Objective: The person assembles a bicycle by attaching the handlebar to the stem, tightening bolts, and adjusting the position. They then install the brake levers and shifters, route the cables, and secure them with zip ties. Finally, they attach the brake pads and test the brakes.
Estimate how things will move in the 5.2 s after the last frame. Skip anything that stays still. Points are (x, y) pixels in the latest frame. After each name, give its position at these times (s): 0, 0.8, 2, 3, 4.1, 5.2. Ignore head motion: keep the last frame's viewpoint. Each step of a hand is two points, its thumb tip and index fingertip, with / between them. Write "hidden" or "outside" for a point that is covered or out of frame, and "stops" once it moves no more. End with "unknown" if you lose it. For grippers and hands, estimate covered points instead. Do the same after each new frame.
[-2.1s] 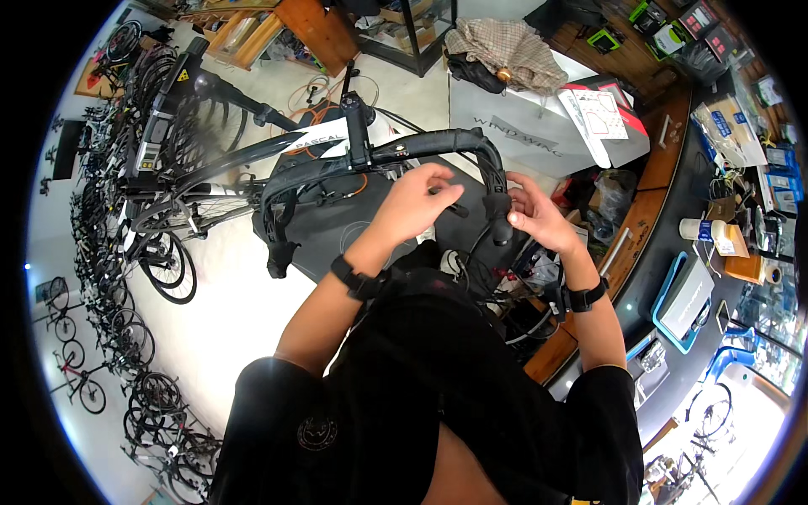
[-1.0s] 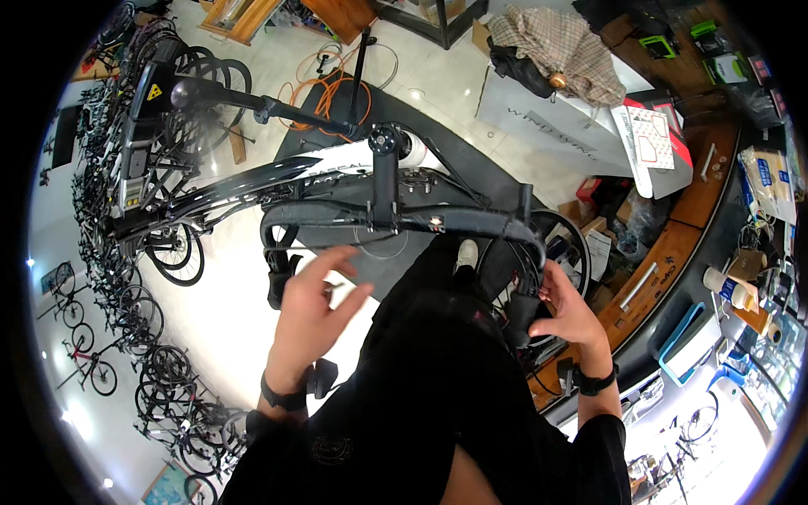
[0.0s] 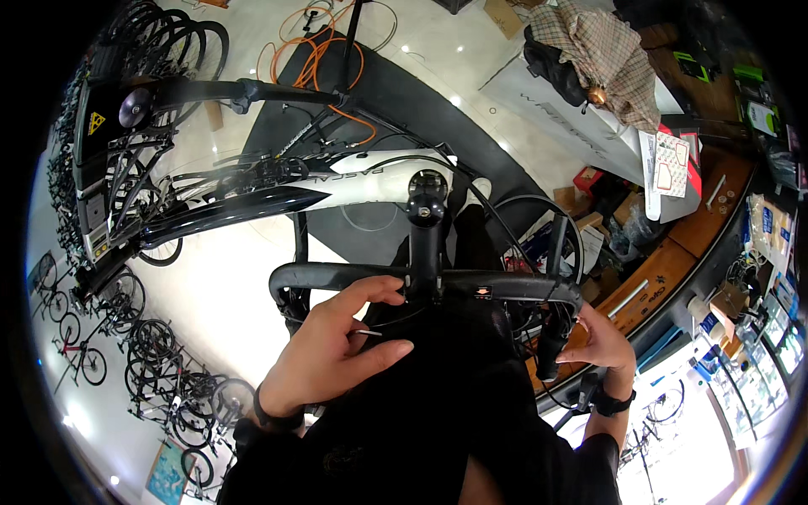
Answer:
black drop handlebar with brake levers: (424, 285) (422, 279) (426, 276) (423, 275) (417, 267) (424, 271)
thin metal hex key: (367, 333) (319, 328) (454, 336) (461, 291) stops
left hand: (402, 349)/(398, 282) (414, 327)/(398, 283) (534, 351)/(571, 296) (536, 327)/(581, 263) (539, 324)/(570, 257) (542, 321)/(575, 257)
right hand: (555, 363)/(555, 297) (498, 196)/(480, 166) (571, 343)/(589, 269) (571, 333)/(583, 302) (570, 319)/(577, 316) (576, 324)/(587, 305)

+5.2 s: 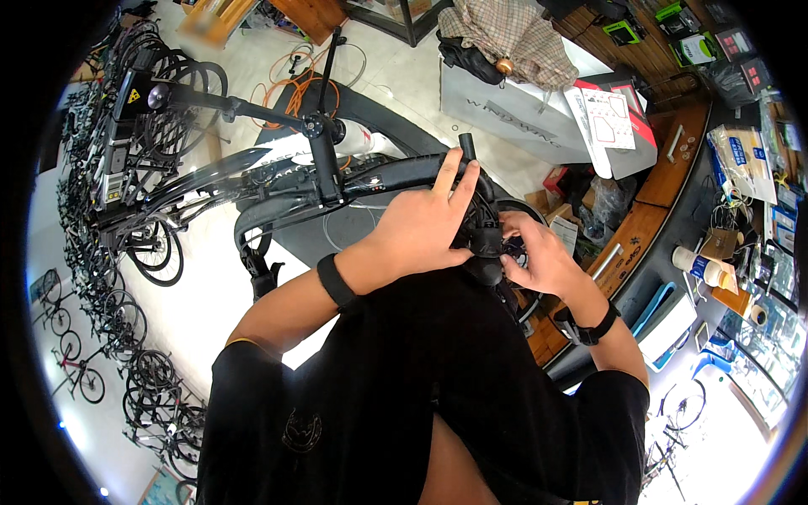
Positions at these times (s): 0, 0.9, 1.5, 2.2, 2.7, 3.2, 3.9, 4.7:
black drop handlebar with brake levers: (331, 193) (340, 194) (373, 173) (384, 174) (383, 156) (380, 153) (382, 166) (393, 163)
thin metal hex key: (369, 207) (306, 269) (278, 301) (345, 315) (394, 312) hidden hidden hidden
left hand: (461, 248)/(468, 168) (314, 228)/(288, 203) (299, 292)/(271, 277) (355, 301)/(333, 299) (396, 295)/(378, 305) (401, 294)/(386, 306) (379, 300)/(364, 307) (383, 296)/(367, 305)
right hand: (507, 255)/(508, 225) (425, 189)/(411, 154) (447, 146)/(429, 134) (439, 124)/(431, 112) (428, 106)/(420, 89) (422, 61)/(397, 59) (441, 77)/(426, 79) (390, 99)/(401, 97)

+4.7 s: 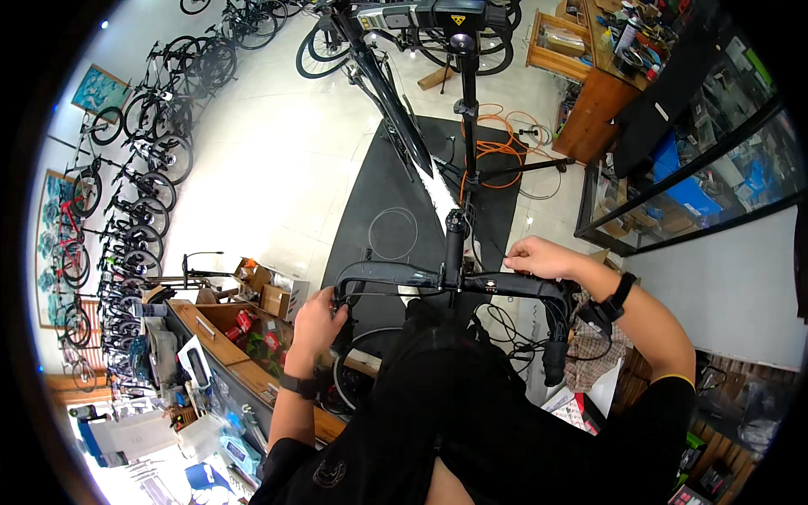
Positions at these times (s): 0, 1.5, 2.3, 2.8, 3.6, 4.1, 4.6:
thin metal hex key: hidden (373, 296) (374, 302) (365, 308) (374, 312) (373, 312) (373, 298)
black cable housing: (477, 249) (485, 242) (497, 247) (489, 236) (517, 239) (525, 243) (525, 228)
left hand: (344, 306)/(333, 294) (458, 302)/(464, 251) (452, 302)/(461, 257) (444, 303)/(457, 267) stops
right hand: (503, 262)/(510, 267) (479, 237)/(487, 246) (474, 232)/(485, 241) (457, 218)/(471, 233) (466, 220)/(457, 216) (462, 213)/(462, 213) (501, 222)/(506, 218)

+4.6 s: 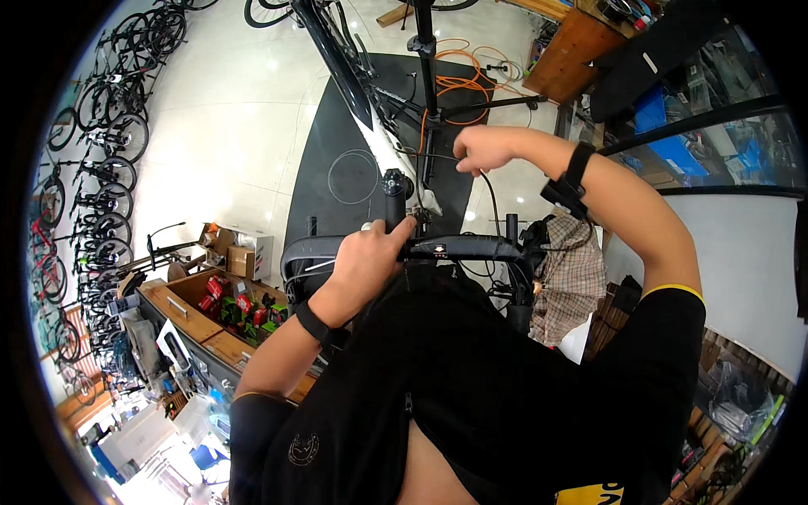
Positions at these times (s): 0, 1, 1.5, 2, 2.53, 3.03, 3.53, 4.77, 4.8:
black drop handlebar with brake levers: (396, 247) (390, 247) (389, 246) (392, 249) (396, 245) (388, 239) (402, 237) (377, 242) (377, 244)
thin metal hex key: (321, 265) (313, 246) (311, 246) (318, 257) (320, 262) (305, 257) hidden (331, 248) (328, 257)
black cable housing: (486, 179) (481, 209) (428, 220) (426, 227) (421, 220) (471, 264) (464, 261) hidden hidden
left hand: (399, 265)/(412, 218) (386, 262)/(408, 220) (384, 260)/(407, 219) (390, 248)/(404, 224) (395, 259)/(410, 214) (391, 260)/(404, 211) (422, 258)/(421, 239) (407, 263)/(420, 241) (406, 266)/(421, 241)
right hand: (460, 170)/(467, 164) (460, 183)/(441, 197) (430, 231)/(436, 227) (441, 248)/(446, 247) (434, 241)/(439, 249) (458, 260)/(466, 263) (472, 274)/(479, 267) (467, 279)/(473, 276) (466, 279)/(471, 276)

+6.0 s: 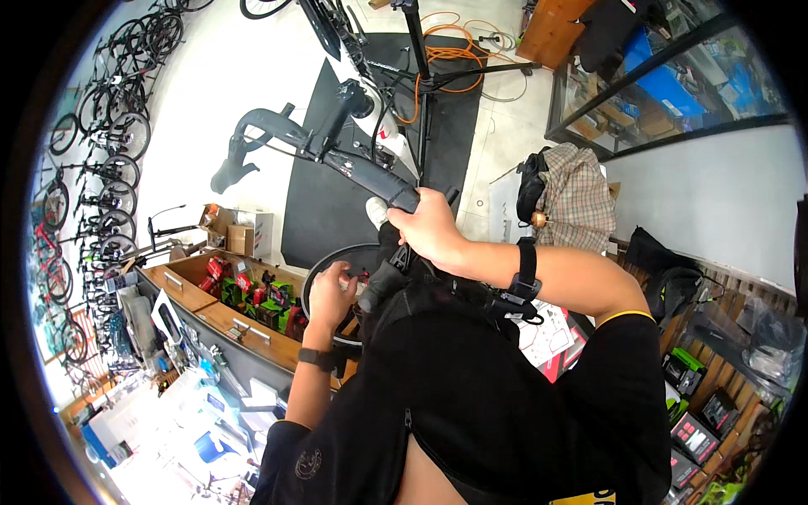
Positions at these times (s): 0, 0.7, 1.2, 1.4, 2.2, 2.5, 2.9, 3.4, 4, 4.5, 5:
black drop handlebar with brake levers: (317, 146) (316, 143) (337, 152) (340, 152) (343, 156) (350, 156) (349, 155) (349, 155) (345, 158) stops
thin metal hex key: (350, 279) (343, 281) (354, 256) (399, 244) (384, 195) hidden hidden hidden (385, 186) (389, 182) hidden
left hand: (355, 279)/(347, 267) (353, 281)/(346, 267) (374, 250)/(368, 229) (423, 242)/(427, 214) (446, 240)/(479, 163) (449, 233)/(482, 161) (443, 234)/(484, 163) (452, 228)/(488, 157) (456, 227)/(494, 157) (450, 222)/(494, 168) (453, 223)/(493, 175)
right hand: (389, 210)/(398, 213) (380, 210)/(389, 213) (436, 188)/(442, 187) (467, 171)/(471, 165) (475, 261)/(490, 207) (482, 252)/(496, 195) (486, 249)/(487, 192) (491, 239)/(492, 183) (491, 229)/(489, 178) (489, 229)/(487, 183) (484, 226)/(483, 188)

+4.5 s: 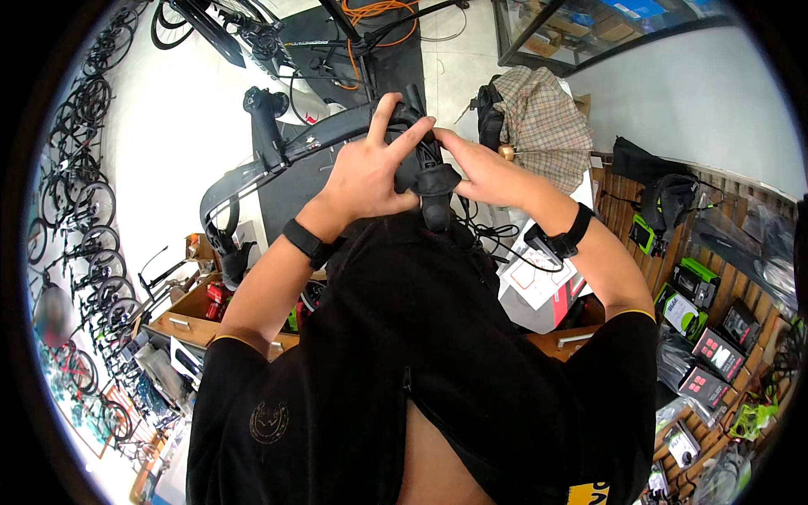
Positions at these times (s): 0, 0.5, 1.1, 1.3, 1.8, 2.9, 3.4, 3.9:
black drop handlebar with brake levers: (274, 162) (272, 161) (272, 160) (271, 160) (273, 158) (310, 137) (320, 120) (328, 106)
thin metal hex key: (327, 168) hidden hidden hidden hidden (215, 352) hidden hidden
left hand: (405, 187)/(433, 118) (409, 186)/(434, 126) (401, 180)/(435, 130) (406, 184)/(436, 132) (403, 174)/(434, 136) (199, 284)/(195, 264) (322, 294)/(270, 243) (332, 285)/(293, 238)
right hand: (450, 181)/(434, 134) (444, 179)/(431, 140) (455, 174)/(440, 136) (458, 179)/(445, 145) (456, 167)/(451, 155) (454, 115)/(466, 87) (464, 49)/(465, 11) (300, 254)/(280, 241)

